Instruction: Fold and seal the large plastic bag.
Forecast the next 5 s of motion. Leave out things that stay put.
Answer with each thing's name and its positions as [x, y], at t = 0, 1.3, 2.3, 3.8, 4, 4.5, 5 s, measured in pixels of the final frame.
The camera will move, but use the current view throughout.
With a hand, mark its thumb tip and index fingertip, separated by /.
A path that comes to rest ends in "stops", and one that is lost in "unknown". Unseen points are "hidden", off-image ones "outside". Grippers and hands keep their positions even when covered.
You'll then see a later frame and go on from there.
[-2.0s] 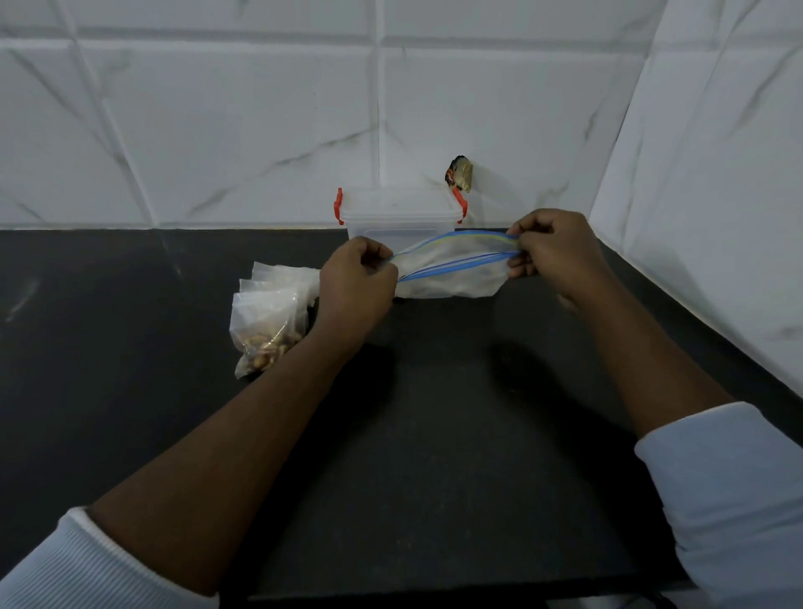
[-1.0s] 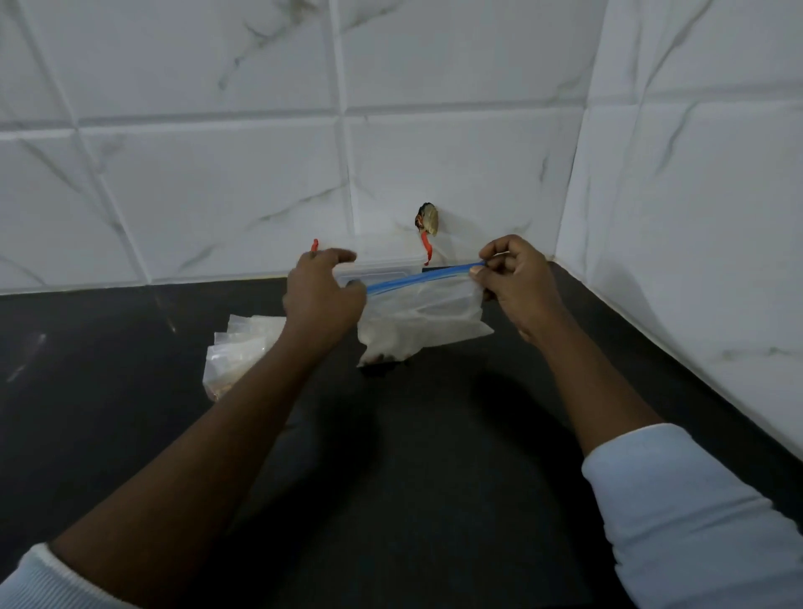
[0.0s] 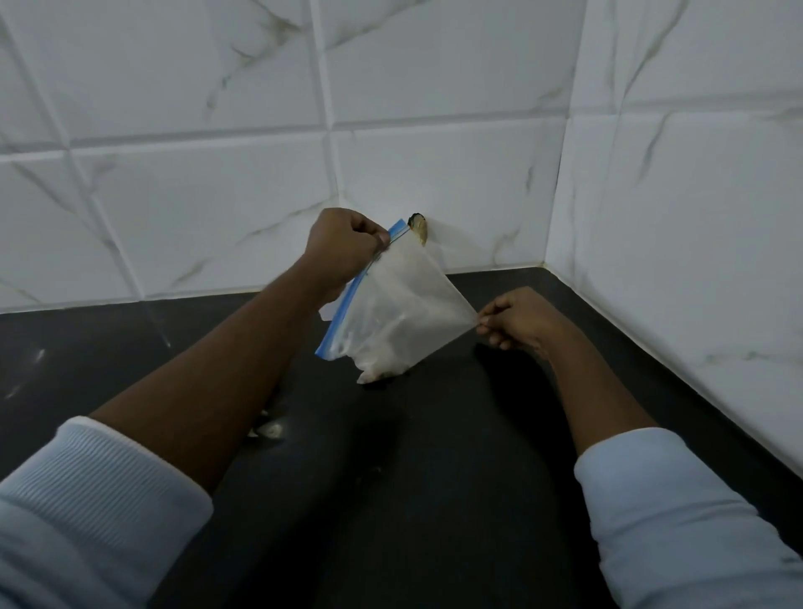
large clear zip bag with blue seal: [395, 308] [416, 316] [433, 383] [428, 370] [420, 361] [431, 368] [438, 386]
left hand: [384, 240]/[387, 243] [380, 360]/[378, 327] [354, 342]/[352, 328] [344, 342]/[342, 331] [347, 344]/[347, 331] [344, 334]/[350, 322] [455, 374]/[445, 372]
right hand: [489, 323]/[480, 325] [403, 274]/[398, 274] [450, 296]/[454, 312] [344, 462]/[341, 433] [355, 444]/[356, 443] [348, 440]/[345, 441] [489, 372]/[483, 378]

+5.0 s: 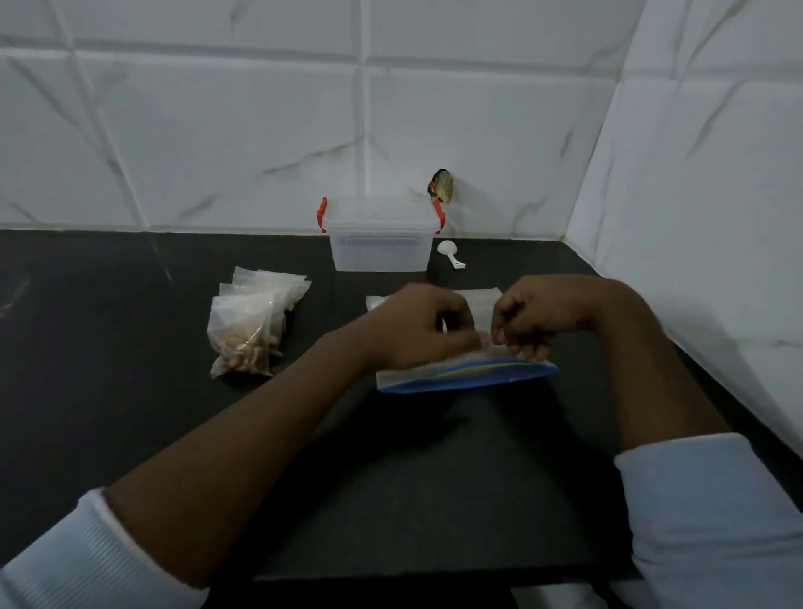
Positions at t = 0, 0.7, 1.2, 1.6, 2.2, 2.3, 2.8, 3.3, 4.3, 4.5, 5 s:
large clear zip bag with blue seal: [458, 345] [437, 313] [433, 311] stops
left hand: [482, 333]/[469, 331] [422, 297]/[426, 304] [461, 279]/[456, 276] [446, 280]/[453, 276] [453, 280]/[452, 286] [453, 278]/[451, 287] [454, 277]/[453, 284] [453, 276]/[449, 292] [455, 279]/[452, 292] stops
right hand: [509, 337]/[501, 342] [490, 283]/[479, 282] [477, 270]/[479, 270] [476, 261]/[472, 274] [473, 263]/[469, 272] [473, 264]/[470, 273] [474, 254]/[469, 263] [464, 266]/[463, 275] [472, 263]/[472, 275] stops

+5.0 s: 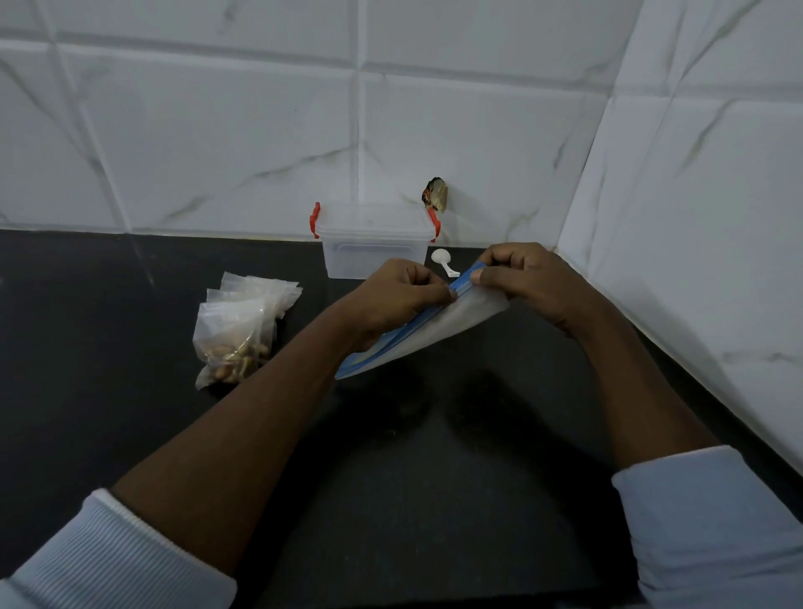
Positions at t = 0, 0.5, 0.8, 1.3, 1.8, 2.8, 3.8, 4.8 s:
left hand: [448, 292]/[447, 307] [451, 294]/[446, 306] [452, 292]/[448, 299] [448, 299]/[449, 306] [446, 299]/[449, 303] [449, 301]/[449, 302] [451, 298]/[444, 309] [438, 312]/[429, 320]
right hand: [474, 274]/[471, 285] [466, 279]/[465, 284] [476, 270]/[476, 284] [470, 279]/[465, 284] [469, 282]/[460, 282] [471, 283]/[464, 284] [468, 278]/[460, 285] [470, 291]/[469, 292]

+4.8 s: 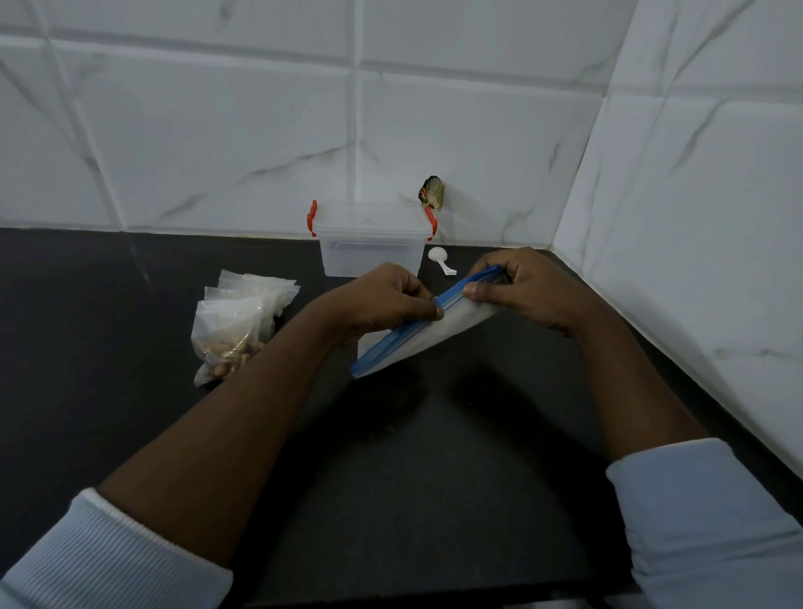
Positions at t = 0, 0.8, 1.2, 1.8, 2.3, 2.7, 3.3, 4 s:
large clear zip bag with blue seal: [429, 324] [440, 314] [445, 309] [449, 305] [455, 305] [451, 319] [446, 338] [439, 332]
left hand: [436, 309]/[427, 318] [429, 311]/[419, 322] [425, 307]/[417, 318] [419, 297]/[406, 308] [403, 297]/[395, 303] [377, 320]/[382, 316] [380, 362]/[387, 364] [382, 370]/[416, 360]
right hand: [467, 288]/[466, 289] [481, 280]/[479, 281] [487, 276]/[485, 280] [495, 276]/[496, 283] [505, 278]/[504, 285] [510, 310]/[502, 305] [526, 371]/[515, 364] [529, 358]/[501, 365]

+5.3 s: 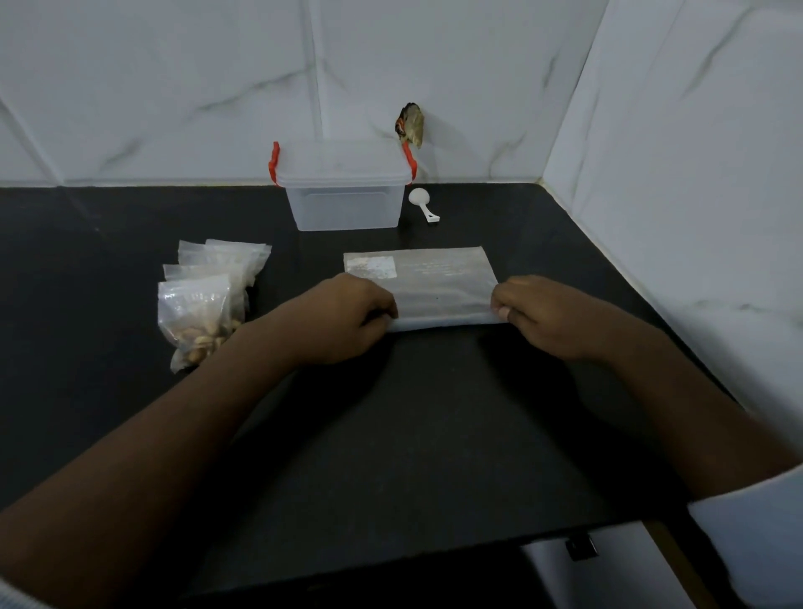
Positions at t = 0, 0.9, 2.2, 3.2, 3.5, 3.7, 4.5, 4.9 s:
large clear zip bag with blue seal: [427, 289] [427, 266] [420, 153] [427, 130] [499, 54] [557, 149] [577, 161] [583, 147]
left hand: [390, 318]/[397, 317] [372, 323]/[369, 307] [366, 282]/[360, 280] [375, 281]/[361, 276] [421, 194]/[415, 198] [503, 211]/[493, 215] [537, 258]/[547, 239] [542, 253]/[552, 227]
right hand: [503, 312]/[503, 322] [493, 318]/[484, 308] [501, 291]/[491, 291] [485, 284]/[485, 277] [545, 269]/[538, 277] [590, 299]/[589, 310] [519, 305]/[546, 281] [522, 304]/[552, 272]

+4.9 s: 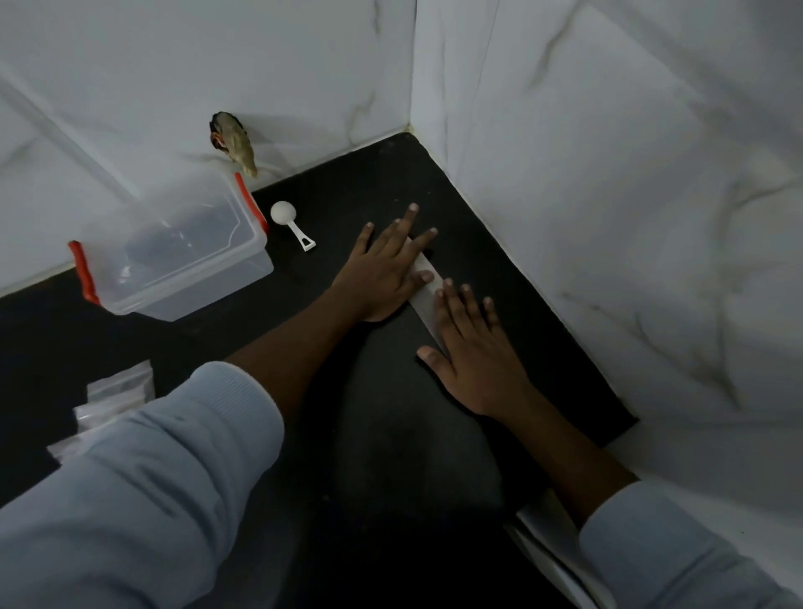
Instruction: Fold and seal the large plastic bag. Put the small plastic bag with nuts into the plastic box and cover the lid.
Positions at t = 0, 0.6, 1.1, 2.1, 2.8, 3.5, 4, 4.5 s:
large clear zip bag with blue seal: [428, 296] [343, 330] stops
clear plastic box with red latches: [178, 259] [178, 259] [193, 258] [282, 371] [285, 359] [287, 344] [255, 364] [255, 364]
clear plastic box lid: [169, 240] [169, 240] [169, 233] [289, 362] [298, 348] [296, 335] [301, 323] [340, 430]
left hand: [428, 270]/[432, 229] [328, 332]/[315, 274] [125, 276]/[68, 261] [228, 381]/[194, 364] [173, 378]/[207, 368] [321, 390]/[276, 280] [316, 397]/[273, 293] [211, 440]/[221, 435]
right hand: [421, 346]/[441, 291] [335, 313]/[332, 273] [219, 218]/[229, 176] [370, 308]/[357, 322] [360, 294]/[346, 296] [362, 299]/[350, 300] [383, 255]/[371, 277] [396, 370]/[386, 375]

